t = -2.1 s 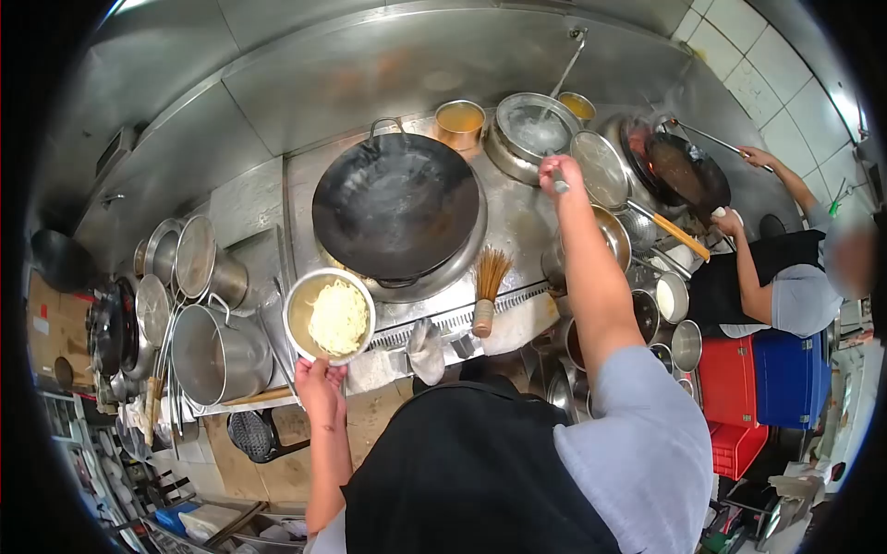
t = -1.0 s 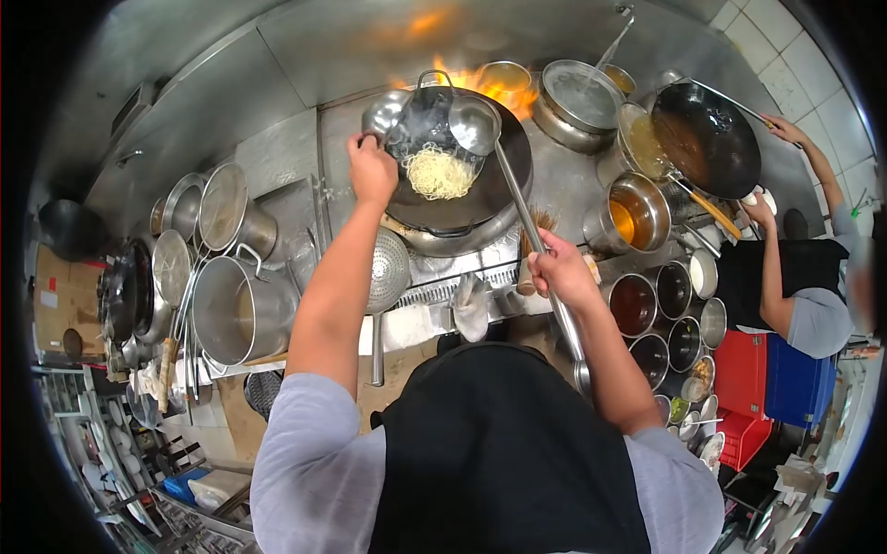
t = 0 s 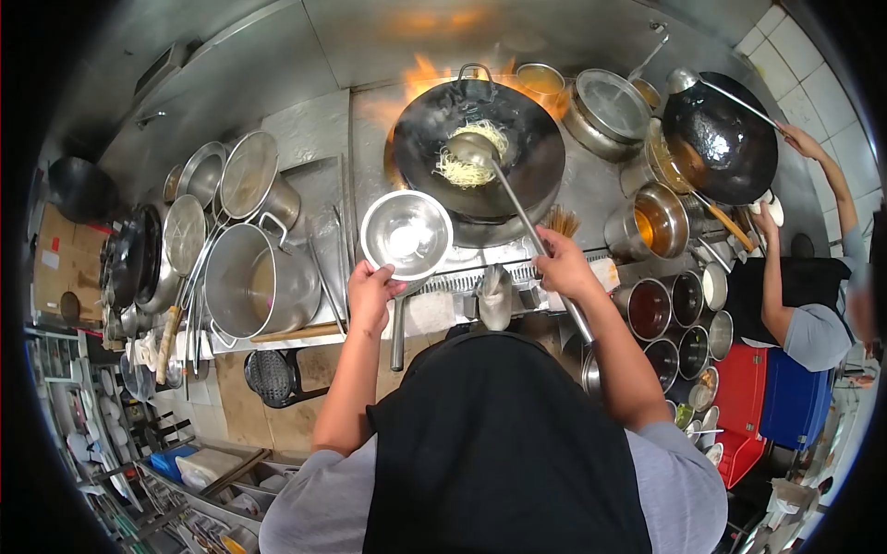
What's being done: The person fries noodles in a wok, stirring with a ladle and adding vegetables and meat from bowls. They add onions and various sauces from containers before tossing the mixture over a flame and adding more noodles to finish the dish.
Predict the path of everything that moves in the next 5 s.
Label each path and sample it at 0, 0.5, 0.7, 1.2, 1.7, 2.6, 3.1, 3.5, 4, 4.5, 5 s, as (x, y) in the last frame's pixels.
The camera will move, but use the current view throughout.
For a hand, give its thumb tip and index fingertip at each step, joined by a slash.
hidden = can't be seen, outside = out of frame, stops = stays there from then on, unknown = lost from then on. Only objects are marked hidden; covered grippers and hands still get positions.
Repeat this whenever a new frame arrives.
small steel bowl: (406, 234) (417, 244) (418, 247) (418, 242) (427, 236) (416, 235) (411, 237) (409, 248) (399, 247) (488, 273) (642, 442)
long steel ladle: (513, 201) (505, 203) (523, 175) (522, 177) (519, 186) (506, 197) (504, 193) (494, 174) (493, 205) (542, 217) (628, 467)
left hand: (390, 264)/(387, 265) (404, 273)/(398, 275) (406, 274)/(399, 277) (405, 273)/(398, 278) (409, 271)/(404, 274) (403, 273)/(396, 279) (399, 274)/(394, 279) (399, 278)/(393, 283) (393, 278)/(388, 281) (453, 290)/(447, 288) (580, 374)/(578, 369)
right hand: (533, 261)/(535, 233) (528, 261)/(528, 231) (529, 237)/(537, 207) (536, 232)/(541, 199) (545, 246)/(544, 215) (542, 258)/(536, 224) (537, 262)/(533, 228) (519, 231)/(519, 199) (512, 269)/(516, 235) (542, 298)/(553, 266) (550, 536)/(573, 506)

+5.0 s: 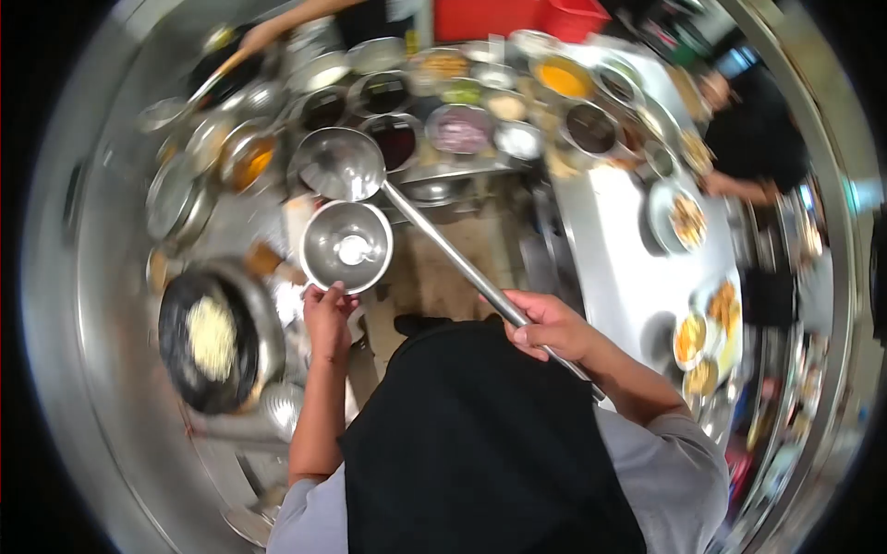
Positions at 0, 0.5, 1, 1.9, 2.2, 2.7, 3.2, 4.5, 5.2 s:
small steel bowl: (345, 247) (658, 286) (666, 298) hidden hidden hidden hidden hidden hidden
long steel ladle: (423, 227) (641, 286) (574, 240) (233, 335) (190, 287) (187, 295) (207, 322) (160, 341) (215, 167)
large black wok: (208, 339) (208, 339) (208, 339) (208, 339) (208, 339) (208, 339) (206, 345) (227, 352) (217, 346)
folded white cloth: (287, 301) (287, 301) (287, 301) (287, 301) (276, 360) (227, 403) (210, 385) (279, 400) (233, 356)
left hand: (337, 281)/(332, 284) (578, 280)/(572, 277) (528, 293)/(531, 273) (316, 361)/(299, 375) (313, 333)/(287, 357) (264, 400)/(265, 381) (225, 376)/(232, 361) (294, 376)/(299, 355) (248, 353)/(247, 346)
right hand: (516, 338)/(484, 296) (651, 398)/(632, 362) (620, 372)/(591, 333) (272, 318)/(240, 318) (228, 292)/(208, 285) (218, 289)/(201, 283) (235, 284)/(216, 292) (196, 302)/(170, 302) (260, 180)/(240, 160)

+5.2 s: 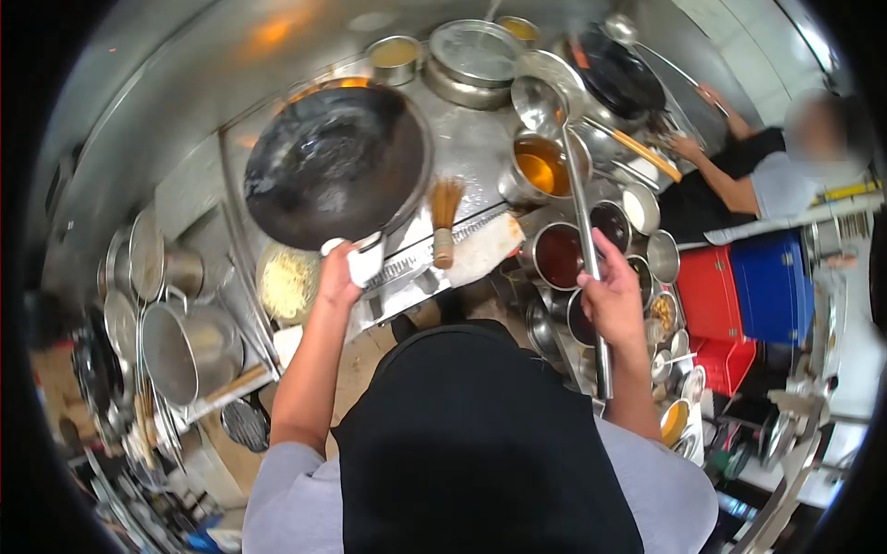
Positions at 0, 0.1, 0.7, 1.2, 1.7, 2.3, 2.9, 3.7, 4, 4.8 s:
long steel ladle: (572, 180) (584, 196) (585, 213) (506, 209) (473, 190) (472, 231) stops
folded white cloth: (360, 260) (359, 252) (351, 239) (370, 279) (384, 293) hidden hidden (389, 291) stops
handful of chopped red onion: hidden hidden hidden hidden hidden hidden hidden (599, 359) (599, 353) (475, 205)
left hand: (354, 241)/(362, 238) (352, 233)/(361, 230) (339, 217)/(351, 212) (361, 258)/(371, 255) (389, 288)/(377, 270) (444, 304)/(445, 288) (599, 381)/(594, 376) (591, 363)/(591, 355) (535, 346)/(536, 337) (401, 317)/(405, 309)
right hand: (581, 280)/(593, 234) (582, 281)/(594, 242) (586, 270)/(594, 245) (574, 286)/(550, 249) (465, 241)/(476, 212) (540, 340)/(550, 316) (603, 367)/(611, 353) (607, 370)/(612, 364) (602, 359)/(608, 352) (472, 225)/(472, 206)

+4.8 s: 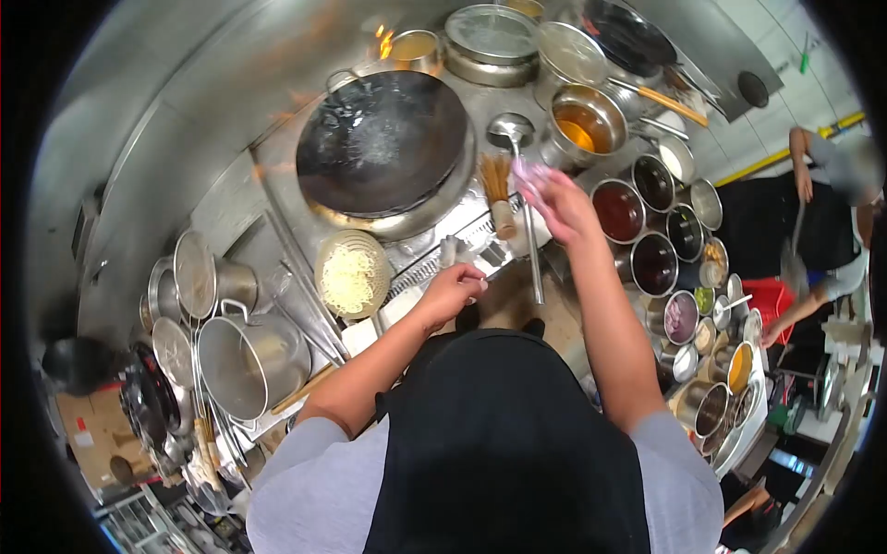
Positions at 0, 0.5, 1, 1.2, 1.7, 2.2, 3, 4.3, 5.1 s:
small steel bowl: hidden hidden (605, 508) (605, 508) (598, 500) (581, 513) (581, 513) hidden hidden
long steel ladle: (527, 205) (527, 205) (527, 205) (527, 205) (527, 205) (527, 205) (527, 205) (525, 149) (440, 152)
handful of chopped red onion: (527, 175) (378, 143) (378, 143) (378, 143) (378, 143) (378, 143) (378, 143) (378, 143) hidden
small steel bowl: (663, 504) (663, 504) (663, 504) (663, 504) (663, 504) (655, 492) (645, 487) (336, 154) (322, 171)
chopped vegetables and meat: (664, 505) (664, 505) (664, 505) (664, 505) (664, 505) (659, 492) (645, 486) (338, 153) (381, 138)
white plate: (659, 494) (659, 494) (659, 494) (659, 494) (659, 494) (646, 493) (632, 497) hidden hidden
left hand: (482, 284)/(483, 277) (489, 344)/(479, 351) (574, 415)/(562, 418) (581, 463)/(571, 456) (606, 503)/(618, 492) (636, 477)/(634, 472) (648, 471)/(647, 470) (318, 171)/(314, 179) (311, 201)/(303, 193)
right hand: (537, 184)/(533, 168) (456, 134)/(457, 118) (637, 394)/(637, 380) (639, 473)/(644, 462) (640, 520)/(637, 520) (634, 514)/(639, 510) (655, 515)/(664, 518) (532, 268)/(539, 266) (513, 191)/(497, 170)

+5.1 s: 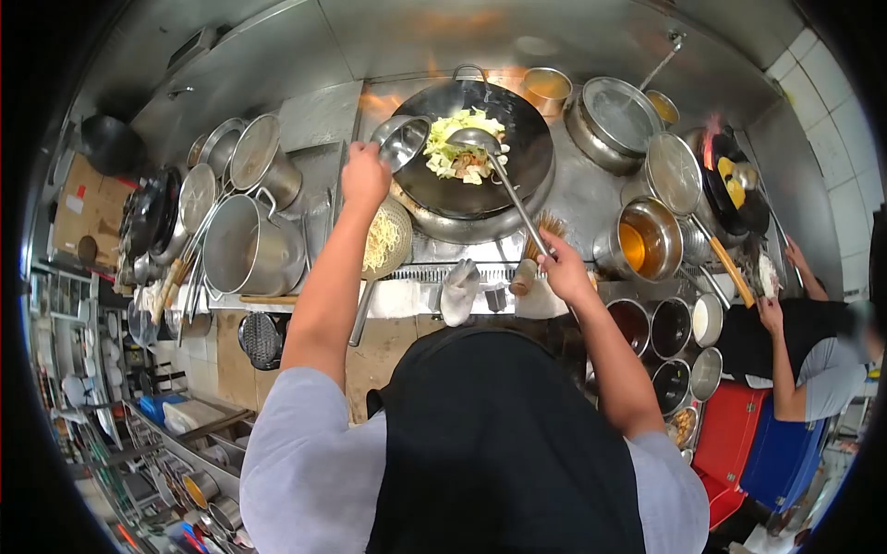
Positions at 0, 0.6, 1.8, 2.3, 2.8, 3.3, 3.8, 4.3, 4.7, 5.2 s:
long steel ladle: (509, 188) (513, 163) (489, 190) (473, 186) (513, 148) (536, 199) (272, 430) (309, 544) (298, 465) (537, 201)
small steel bowl: (399, 144) (404, 239) (329, 228) (349, 230) (392, 256) (341, 332) (266, 463) outside hidden hidden
chopped vegetables and meat: (464, 147) (457, 149) (434, 150) (428, 145) (459, 145) (465, 167) stops
left hand: (378, 161)/(376, 150) (385, 267)/(385, 264) (333, 257)/(333, 252) (348, 260)/(347, 257) (386, 292)/(383, 290) (350, 360)/(348, 360) (292, 467)/(294, 467) outside (320, 496)/(320, 487) (421, 293)/(416, 280)
right hand: (542, 258)/(541, 233) (538, 255)/(537, 230) (512, 278)/(516, 252) (515, 310)/(515, 275) (525, 200)/(530, 181) (561, 280)/(561, 250) (371, 491)/(345, 447) (327, 544)/(317, 526) (339, 482)/(318, 460) (553, 278)/(558, 239)

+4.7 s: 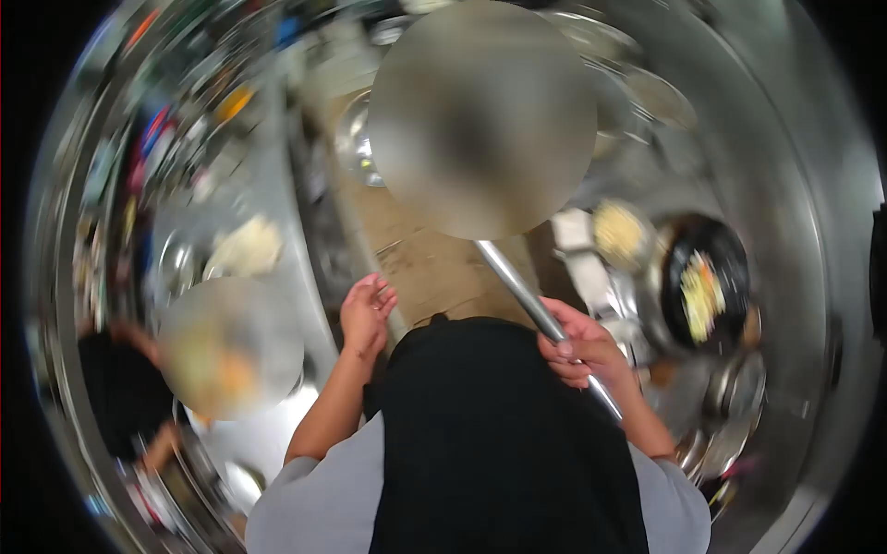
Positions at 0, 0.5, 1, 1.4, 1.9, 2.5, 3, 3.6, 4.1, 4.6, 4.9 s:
long steel ladle: (507, 274) (726, 371) (711, 400) (727, 335) (711, 362) (708, 374) (724, 345) (713, 192) (630, 124) (659, 128) (719, 161)
large black wok: (703, 284) (703, 284) (697, 304) (698, 293) (714, 295) (707, 298) (707, 291) (714, 280) stops
folded white cloth: (615, 332) (615, 332) (625, 343) (600, 339) (629, 336) (633, 340) (626, 334) (622, 324) stops
chopped vegetables and meat: (700, 295) (700, 295) (699, 314) (719, 287) (717, 289) (710, 301) (735, 278) (711, 282) stops
left hand: (369, 280)/(375, 274) (667, 322)/(671, 313) (700, 350)/(690, 340) (663, 341)/(654, 335) (702, 338)/(690, 329) (699, 341)/(689, 333) (684, 326)/(678, 322) (640, 232)/(642, 221) (585, 186)/(583, 178) (592, 187)/(590, 180) (627, 221)/(626, 212)
right hand: (564, 350)/(532, 300) (684, 406)/(711, 396) (675, 503)/(698, 468) (690, 388)/(710, 372) (684, 428)/(698, 405) (672, 453)/(690, 430) (667, 407)/(689, 394) (702, 299)/(713, 264) (631, 148)/(629, 141) (685, 162)/(675, 157) (749, 232)/(731, 203)

